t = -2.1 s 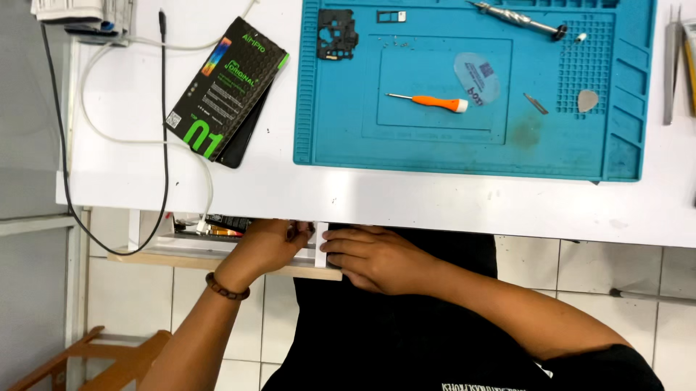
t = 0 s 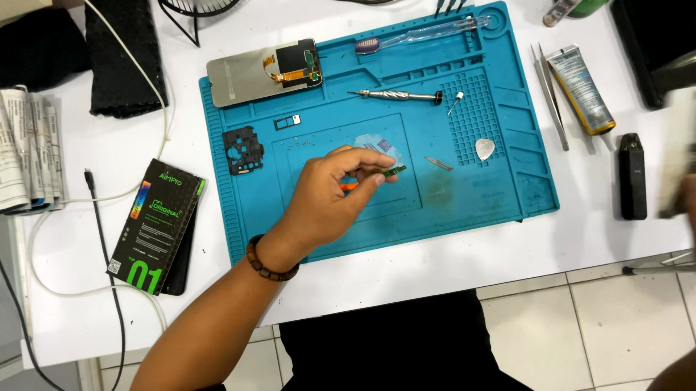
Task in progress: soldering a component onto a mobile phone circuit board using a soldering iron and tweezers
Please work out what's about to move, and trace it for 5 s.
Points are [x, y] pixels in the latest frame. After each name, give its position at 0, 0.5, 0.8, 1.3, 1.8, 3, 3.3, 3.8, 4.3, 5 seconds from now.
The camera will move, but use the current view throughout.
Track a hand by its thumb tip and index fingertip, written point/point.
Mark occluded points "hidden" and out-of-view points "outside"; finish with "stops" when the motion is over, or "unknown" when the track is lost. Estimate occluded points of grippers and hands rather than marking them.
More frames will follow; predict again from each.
small green circuit board: [391, 171] [350, 153] [367, 189] [380, 164] [383, 162] [375, 176] [375, 176] [373, 180] [361, 153] [379, 157]
metal circuit board holder: [681, 147] [403, 180] stops
orange-handled screwdriver: [348, 187] [348, 187] [348, 187] [348, 187] [326, 170] [296, 211] stops
left hand: [381, 177]/[392, 162] [348, 159]/[352, 151] [343, 188]/[348, 187] [347, 182]/[349, 164] [322, 172]/[313, 174] [369, 179]/[369, 182] [371, 181]/[372, 184] [373, 181]/[373, 185] [342, 162]/[361, 161] [359, 164]/[377, 166]
right hand: [659, 181]/[657, 172] [415, 198]/[428, 198] [391, 181]/[382, 189] [401, 168]/[399, 172] [407, 165]/[402, 171] [393, 175]/[407, 183] [400, 174]/[402, 186] [395, 181]/[395, 188] [459, 137]/[437, 128] [430, 138]/[420, 124]

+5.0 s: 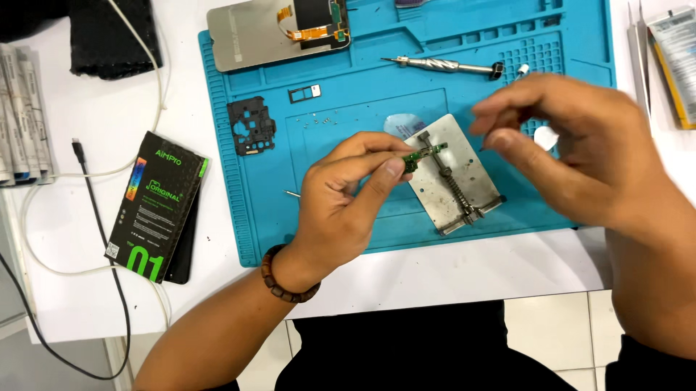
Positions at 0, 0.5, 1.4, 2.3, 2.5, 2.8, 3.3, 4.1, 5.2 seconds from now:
small green circuit board: [422, 155] [448, 180] [473, 182] [467, 181] [469, 181] [466, 179] [469, 185] [457, 190] [458, 188]
metal circuit board holder: [451, 176] [451, 176] [436, 190] [436, 193] [437, 193] [438, 193] [440, 199] stops
left hand: [397, 164]/[417, 165] [433, 192]/[443, 182] [426, 182]/[427, 188] [459, 198]/[446, 194] [456, 196]/[449, 193] [457, 200]/[451, 180] [460, 197]/[455, 200] [467, 209]/[455, 176] [460, 202]/[453, 191]
right hand: [491, 133]/[479, 113] [478, 161]/[480, 173] [499, 161]/[500, 175] [496, 158]/[497, 171] [497, 156]/[501, 170] [494, 159]/[499, 170] [483, 164]/[484, 172] [465, 165]/[466, 176] [463, 165]/[469, 176]

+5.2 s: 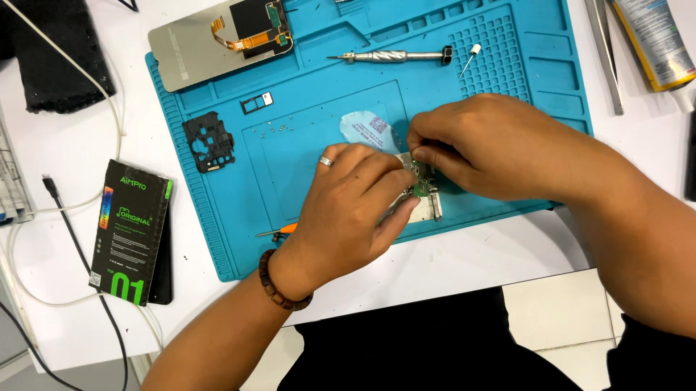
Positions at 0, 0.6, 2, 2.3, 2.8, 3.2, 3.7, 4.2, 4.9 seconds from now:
left hand: [418, 197]/[410, 185] [413, 188]/[411, 195] [413, 192]/[401, 186] [412, 190]/[402, 189] [413, 188]/[403, 187] [422, 196]/[405, 170] stops
right hand: [424, 155]/[432, 166] [431, 177]/[411, 141] [429, 198]/[419, 162] [432, 200]/[421, 163] [444, 199]/[444, 181] [439, 200]/[443, 185] [443, 199]/[453, 186] stops

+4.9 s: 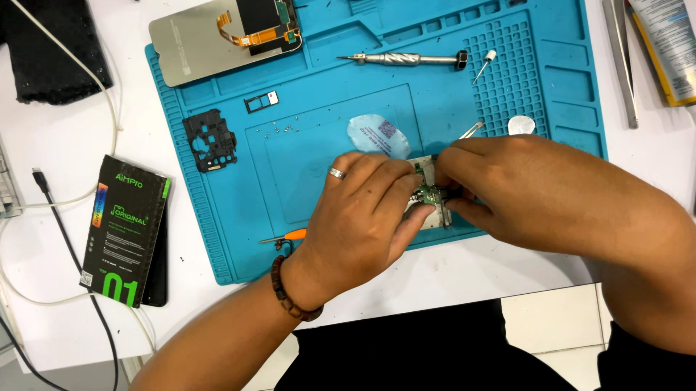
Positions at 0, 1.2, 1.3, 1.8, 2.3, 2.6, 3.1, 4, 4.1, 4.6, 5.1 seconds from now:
metal circuit board holder: [408, 198] [409, 194] [408, 198] [400, 205] [400, 211] [400, 199] stops
right hand: [453, 204]/[466, 196] [456, 199]/[475, 203] [457, 202]/[468, 201] [453, 205]/[454, 198] [453, 201]/[453, 202] [451, 203]/[451, 197] [451, 205]/[451, 182] [451, 202]/[444, 180] stops

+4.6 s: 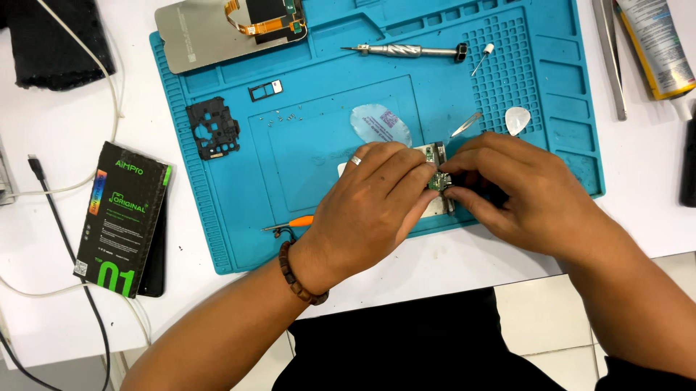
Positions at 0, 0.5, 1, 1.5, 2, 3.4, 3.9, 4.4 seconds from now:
metal circuit board holder: [400, 185] [399, 184] [400, 182] [401, 184] [399, 185] [392, 189] [385, 189] [383, 189]
left hand: [435, 192]/[431, 169] [435, 190]/[431, 166] [443, 195]/[433, 167] [424, 178]/[421, 181] [379, 205]/[366, 179] [390, 188]/[380, 198] [379, 193]/[366, 204] [380, 192]/[375, 196]
right hand: [449, 191]/[445, 170] [448, 190]/[446, 170] [445, 190]/[441, 168] [445, 191]/[444, 169] [446, 191]/[443, 167] [410, 185]/[414, 195] [402, 187]/[418, 194] [402, 175]/[419, 197]

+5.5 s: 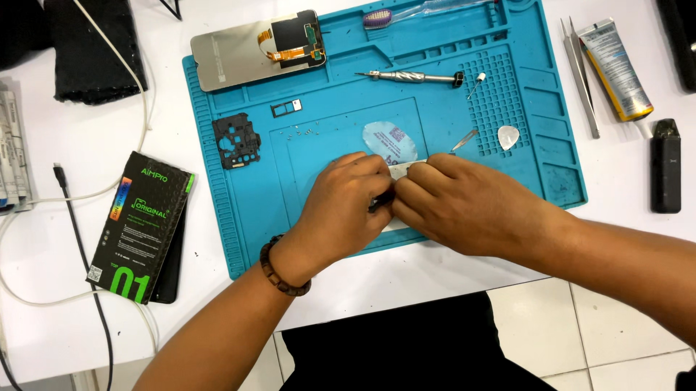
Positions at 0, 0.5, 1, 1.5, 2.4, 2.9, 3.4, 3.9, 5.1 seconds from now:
small green circuit board: hidden hidden [457, 191] [457, 191] [457, 191] [457, 191] [485, 195] [491, 188] [473, 149]
metal circuit board holder: [395, 195] [393, 200] [422, 197] [430, 204] [435, 208] [441, 206] [474, 228] [513, 216] [489, 176]
left hand: [386, 198]/[377, 206] [389, 205]/[379, 210] [394, 208]/[400, 199] [405, 209]/[409, 208] [412, 214]/[415, 210] [420, 216]/[422, 206] [469, 243]/[459, 235] [478, 228]/[471, 210] [462, 198]/[461, 156]
right hand: [415, 196]/[423, 207] [422, 198]/[421, 202] [473, 208]/[483, 187] [552, 233]/[550, 210] [544, 215]/[547, 208] [537, 216]/[541, 213] [517, 215]/[526, 203] [526, 163]/[519, 172] [503, 193]/[511, 186]

